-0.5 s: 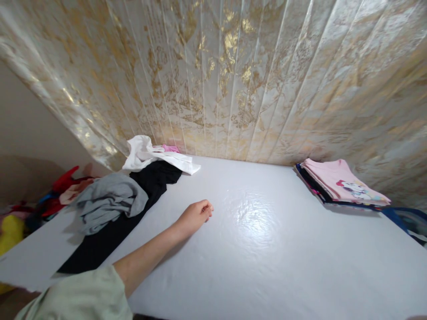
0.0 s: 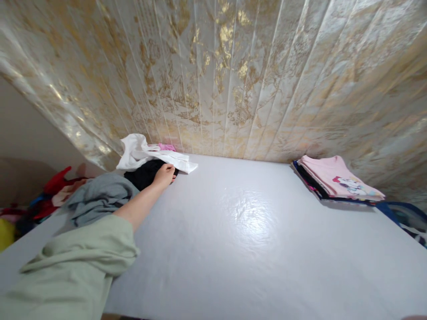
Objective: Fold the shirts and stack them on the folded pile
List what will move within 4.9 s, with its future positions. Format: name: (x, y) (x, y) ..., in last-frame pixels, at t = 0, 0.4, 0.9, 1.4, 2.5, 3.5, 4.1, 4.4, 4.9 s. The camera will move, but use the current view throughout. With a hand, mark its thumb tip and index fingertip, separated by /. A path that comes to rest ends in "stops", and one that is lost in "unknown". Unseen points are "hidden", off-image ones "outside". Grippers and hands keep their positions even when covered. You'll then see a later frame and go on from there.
white T-shirt with pink cartoon print: (151, 154) (149, 152) (281, 248) (271, 250) (260, 133) (226, 190) stops
left hand: (176, 169)/(175, 168) (176, 146)/(178, 147) (216, 204)/(212, 211) (233, 200)/(230, 202) (204, 109)/(209, 107) (223, 206)/(226, 194) (227, 198)/(229, 187) (227, 198)/(228, 189) (232, 199)/(232, 190)

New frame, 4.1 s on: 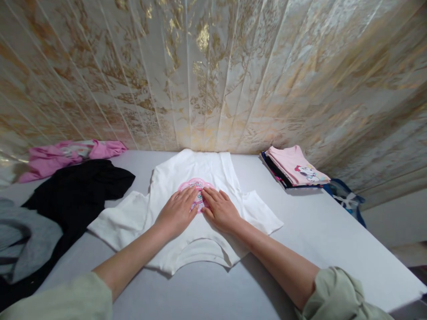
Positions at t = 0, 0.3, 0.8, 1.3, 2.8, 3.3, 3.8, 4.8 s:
left hand: (197, 205)/(200, 191) (197, 206)/(199, 193) (203, 207)/(203, 194) (200, 203)/(200, 196) (190, 200)/(194, 189) (194, 200)/(195, 189) (191, 199)/(191, 191) (199, 206)/(201, 192)
right hand: (202, 209)/(200, 191) (209, 204)/(204, 195) (207, 203)/(206, 190) (205, 200)/(201, 196) (204, 199)/(200, 191) (201, 193)/(195, 189) (194, 193)/(188, 187) (202, 208)/(198, 191)

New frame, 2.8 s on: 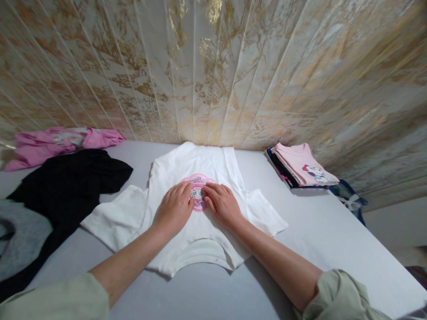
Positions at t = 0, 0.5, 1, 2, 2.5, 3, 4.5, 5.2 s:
left hand: (191, 197)/(195, 185) (195, 198)/(196, 185) (192, 196)/(192, 187) (200, 203)/(203, 188) (195, 225)/(197, 201) (193, 223)/(200, 213) (191, 213)/(192, 197) (190, 193)/(193, 187)
right hand: (206, 197)/(202, 188) (202, 190)/(196, 185) (195, 189)/(189, 182) (203, 206)/(200, 187) (211, 216)/(200, 200) (216, 215)/(205, 211) (208, 197)/(208, 184) (210, 197)/(206, 184)

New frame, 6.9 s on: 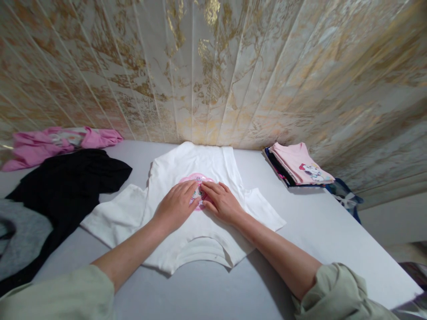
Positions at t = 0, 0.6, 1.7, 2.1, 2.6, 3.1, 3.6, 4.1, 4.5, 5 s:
left hand: (199, 197)/(200, 185) (194, 195)/(194, 183) (190, 192)/(190, 182) (188, 191)/(185, 179) (181, 190)/(183, 178) (186, 195)/(196, 195) (193, 199)/(198, 202) (194, 211)/(199, 212) (170, 253)/(184, 252) (141, 278)/(154, 263)
right hand: (203, 203)/(199, 188) (211, 190)/(212, 179) (198, 189)/(199, 176) (191, 188)/(189, 177) (195, 185)/(194, 174) (209, 211)/(194, 205) (213, 207)/(204, 198) (215, 206)/(217, 214) (215, 206)/(218, 215) (251, 233)/(241, 231)

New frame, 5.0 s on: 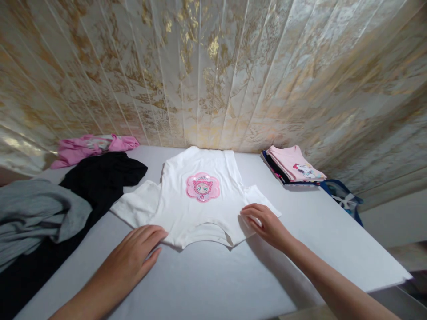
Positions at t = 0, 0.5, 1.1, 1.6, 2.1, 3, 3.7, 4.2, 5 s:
white T-shirt with pink cartoon print: (202, 188) (202, 188) (211, 185) (209, 212) (204, 212) (203, 208) stops
left hand: (159, 247)/(169, 238) (146, 237)/(156, 232) unknown
right hand: (248, 218)/(240, 216) (264, 226)/(254, 224) (320, 195)/(317, 192) (304, 104)/(301, 104) (220, 176)/(219, 172) (218, 167)/(219, 161) (220, 166)/(223, 160) (216, 181)/(220, 171) (217, 187)/(219, 176)

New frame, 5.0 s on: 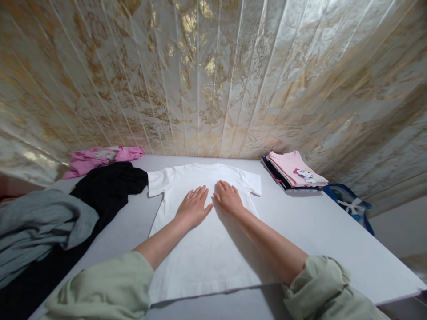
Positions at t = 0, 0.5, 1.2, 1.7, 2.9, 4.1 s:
left hand: (211, 204)/(208, 190) (179, 198)/(174, 187) (176, 248)/(172, 223) (202, 271)/(206, 241) (235, 193)/(232, 182) (222, 181)/(223, 171)
right hand: (217, 193)/(219, 183) (230, 202)/(232, 189) (248, 237)/(248, 217) (215, 267)/(217, 235) (269, 196)/(266, 199) (236, 183)/(231, 177)

